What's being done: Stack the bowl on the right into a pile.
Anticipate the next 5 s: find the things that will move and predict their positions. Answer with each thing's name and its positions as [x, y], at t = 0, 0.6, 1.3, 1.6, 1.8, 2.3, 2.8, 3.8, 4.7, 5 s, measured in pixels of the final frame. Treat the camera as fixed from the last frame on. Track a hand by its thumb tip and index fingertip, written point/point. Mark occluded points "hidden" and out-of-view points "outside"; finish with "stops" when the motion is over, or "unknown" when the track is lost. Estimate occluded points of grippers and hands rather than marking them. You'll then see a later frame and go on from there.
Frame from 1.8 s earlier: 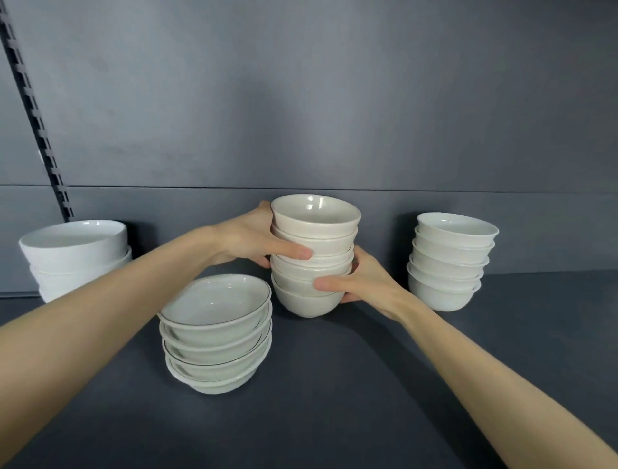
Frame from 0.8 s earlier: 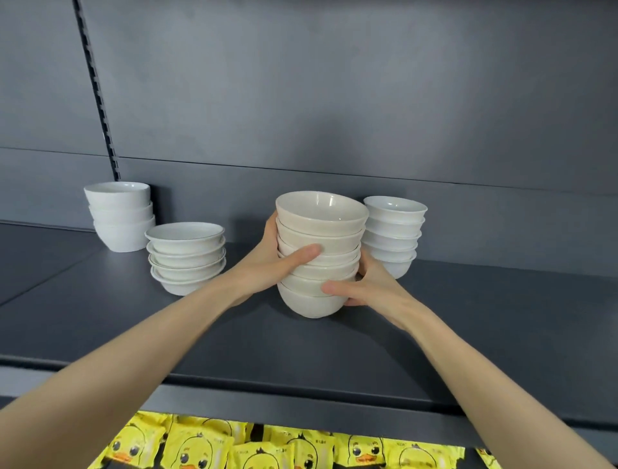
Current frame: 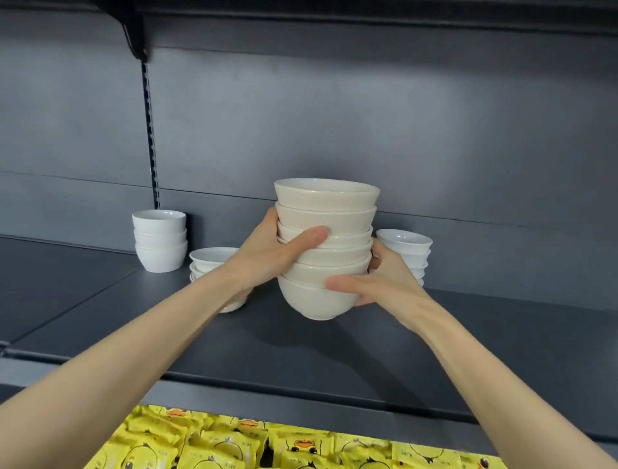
stack of large cream bowls: [324, 249] outside outside outside outside outside outside outside outside outside
left hand: [330, 229]/[314, 203] outside outside outside outside outside outside outside outside outside
right hand: [326, 288]/[336, 241] outside outside outside outside outside outside outside outside outside

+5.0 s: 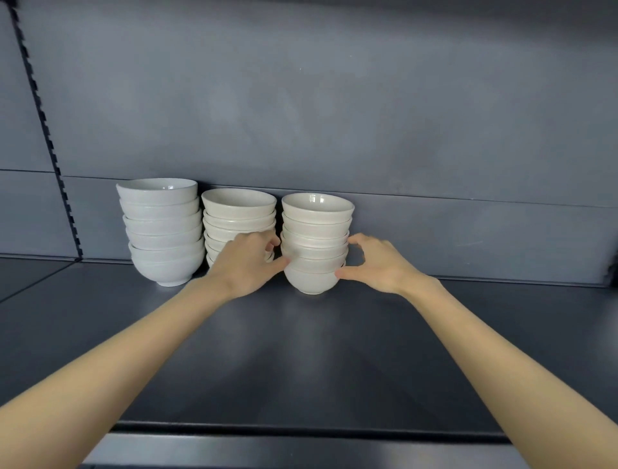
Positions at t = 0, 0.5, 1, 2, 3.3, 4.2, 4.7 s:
left hand: [289, 256]/[278, 248] [203, 215]/[205, 196] [212, 201]/[219, 199] [220, 179]/[232, 155] outside outside outside
right hand: [335, 271]/[342, 241] [263, 222]/[269, 203] [241, 211]/[242, 209] [263, 185]/[269, 161] outside outside outside

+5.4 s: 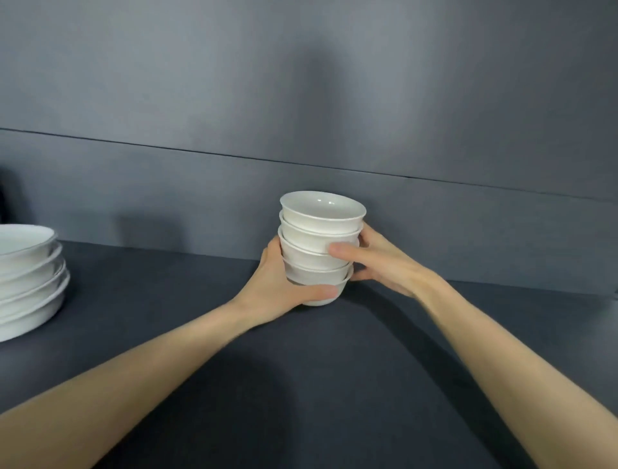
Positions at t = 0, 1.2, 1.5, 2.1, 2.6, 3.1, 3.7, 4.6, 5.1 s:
stack of five white flared bowls: [319, 249] [319, 241] [254, 209] hidden hidden outside outside outside outside
left hand: [340, 291]/[311, 234] [328, 266]/[314, 217] [272, 237]/[248, 173] unknown
right hand: [323, 249]/[328, 216] [334, 218]/[330, 201] [278, 159]/[276, 145] unknown

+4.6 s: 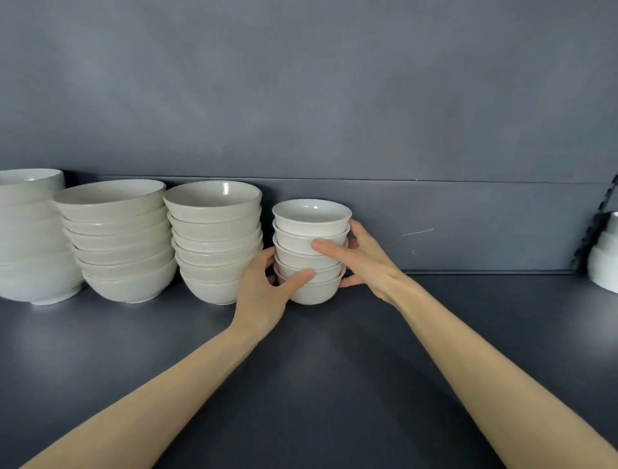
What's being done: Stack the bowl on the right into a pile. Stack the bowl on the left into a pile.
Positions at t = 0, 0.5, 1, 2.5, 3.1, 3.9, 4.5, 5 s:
stack of five white flared bowls: [311, 251] [310, 250] [307, 248] [297, 247] stops
stack of three white deep bowls: [605, 253] [605, 253] [605, 253] [605, 253] [605, 253] [617, 256] [579, 236] [438, 265]
left hand: [315, 269]/[288, 246] [305, 266]/[287, 240] [299, 263]/[280, 232] outside outside outside outside [482, 271]/[461, 238]
right hand: [312, 242]/[329, 216] [320, 243]/[327, 222] [319, 243]/[326, 222] outside outside outside outside/[610, 226] [477, 302]/[465, 254]

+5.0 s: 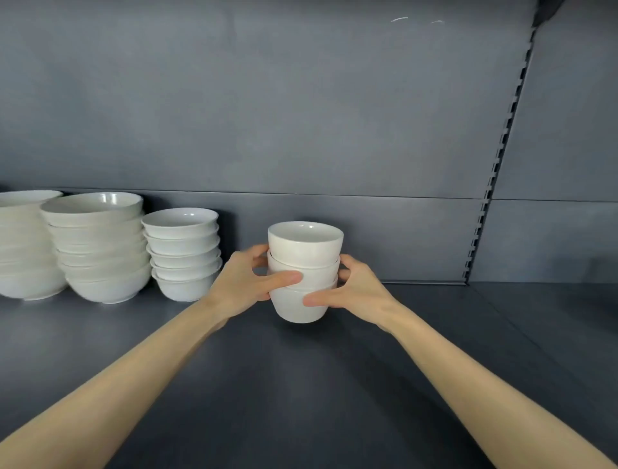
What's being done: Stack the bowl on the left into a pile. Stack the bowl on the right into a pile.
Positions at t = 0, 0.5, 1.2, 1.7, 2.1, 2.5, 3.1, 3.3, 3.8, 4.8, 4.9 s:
stack of three white deep bowls: [303, 271] [267, 274] [262, 262] [263, 261] [263, 261] [263, 260] [253, 257] stops
left hand: [301, 272]/[292, 243] [256, 276]/[245, 248] [247, 263]/[241, 254] [243, 260]/[241, 257] [239, 263]/[241, 249] [245, 275]/[240, 262] [359, 230]/[357, 191] [498, 227]/[486, 167] outside outside outside
right hand: [305, 302]/[318, 260] [261, 302]/[277, 262] [249, 282]/[278, 256] [255, 286]/[278, 257] [255, 286]/[279, 257] [263, 291]/[283, 258] [435, 226]/[448, 184] [611, 234]/outside outside outside outside

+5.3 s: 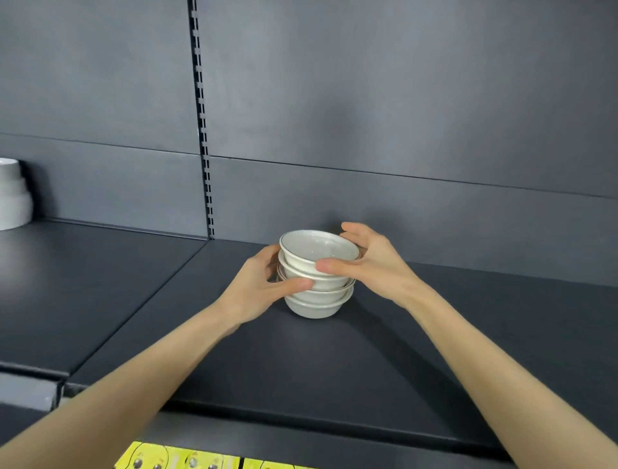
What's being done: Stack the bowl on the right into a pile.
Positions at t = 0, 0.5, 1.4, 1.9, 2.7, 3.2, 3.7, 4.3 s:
stack of shallow dark-rimmed bowls: [317, 274] [317, 273] [158, 228] [26, 211] [45, 211] [47, 206] stops
left hand: [310, 285]/[303, 248] [314, 305]/[301, 255] [131, 260]/[143, 211] outside/[6, 198] [12, 229]/[30, 199] [14, 222]/[24, 204] [15, 221]/[23, 210] [8, 217]/[16, 218]
right hand: [315, 264]/[338, 221] [322, 281]/[331, 239] [150, 227]/[165, 199] outside/[33, 185] [19, 211]/[47, 191] [12, 203]/[54, 187] [17, 203]/[53, 188] [5, 199]/[56, 185]

